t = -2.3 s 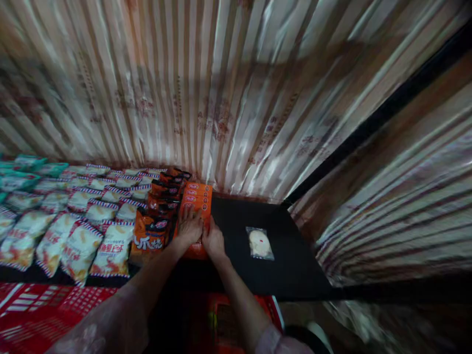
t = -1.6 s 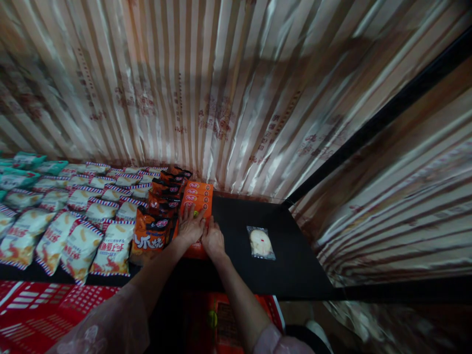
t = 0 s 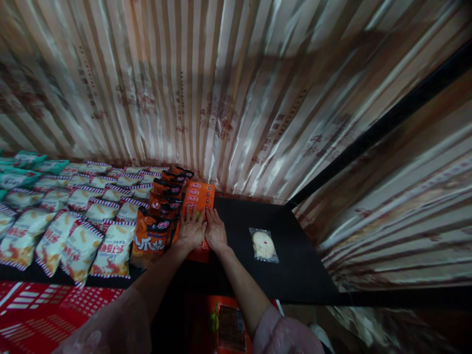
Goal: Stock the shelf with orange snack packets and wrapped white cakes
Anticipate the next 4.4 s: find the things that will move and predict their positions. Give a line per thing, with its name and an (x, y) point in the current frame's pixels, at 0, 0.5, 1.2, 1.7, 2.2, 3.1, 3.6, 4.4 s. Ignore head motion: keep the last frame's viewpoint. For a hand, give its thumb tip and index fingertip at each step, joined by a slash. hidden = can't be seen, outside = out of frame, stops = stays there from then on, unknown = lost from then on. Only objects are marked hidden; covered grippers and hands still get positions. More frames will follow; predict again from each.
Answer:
left hand: (205, 223)/(204, 209) (206, 223)/(205, 211) (204, 222)/(201, 211) (204, 221)/(201, 211) (204, 224)/(202, 215) (208, 251)/(210, 247) (217, 282)/(219, 275) (223, 338)/(226, 327)
right hand: (208, 224)/(207, 210) (207, 223)/(206, 211) (207, 223)/(207, 210) (208, 222)/(206, 210) (208, 225)/(204, 216) (216, 249)/(208, 239) (225, 280)/(213, 264) (225, 322)/(214, 315)

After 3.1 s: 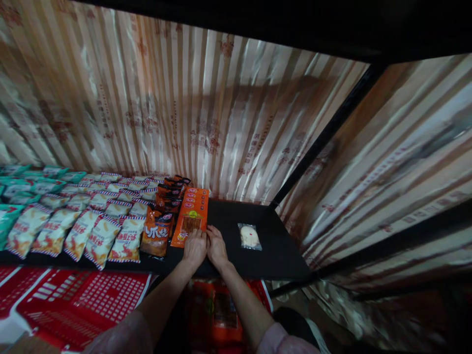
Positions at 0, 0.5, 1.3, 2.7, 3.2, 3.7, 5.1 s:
orange snack packet: (223, 310) (223, 310) (223, 310) (223, 310) (217, 321) (217, 318) (221, 312)
left hand: (203, 239)/(205, 236) (211, 261)/(212, 258) (216, 309)/(219, 303) unknown
right hand: (209, 238)/(203, 231) (217, 260)/(208, 249) (218, 297)/(209, 293) (222, 299)/(218, 288) (222, 298)/(220, 295) (210, 303)/(215, 307) (221, 287)/(224, 296)

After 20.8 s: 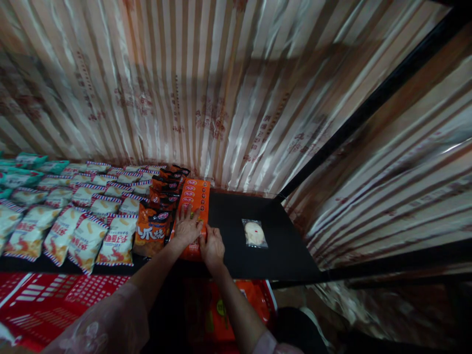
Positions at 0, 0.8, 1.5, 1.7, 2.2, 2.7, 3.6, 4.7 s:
right hand: (203, 235)/(206, 225) (207, 230)/(208, 221) (204, 227)/(206, 219) (204, 227)/(205, 219) (210, 213)/(209, 208) (209, 206)/(206, 203) (207, 225)/(206, 215) (208, 225)/(207, 215)

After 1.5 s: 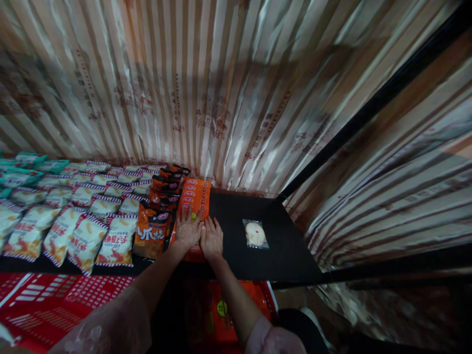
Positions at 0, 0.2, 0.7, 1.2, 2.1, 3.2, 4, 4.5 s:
left hand: (201, 223)/(202, 209) (201, 224)/(203, 210) (202, 223)/(203, 211) (202, 223)/(203, 210) (202, 224)/(203, 211) (203, 224)/(203, 210) (215, 257)/(218, 251) (227, 305)/(230, 304)
right hand: (205, 227)/(206, 219) (205, 227)/(205, 220) (211, 213)/(210, 208) (210, 206)/(206, 203) (207, 226)/(206, 215) (209, 226)/(207, 215) (219, 257)/(214, 243) (229, 300)/(219, 287)

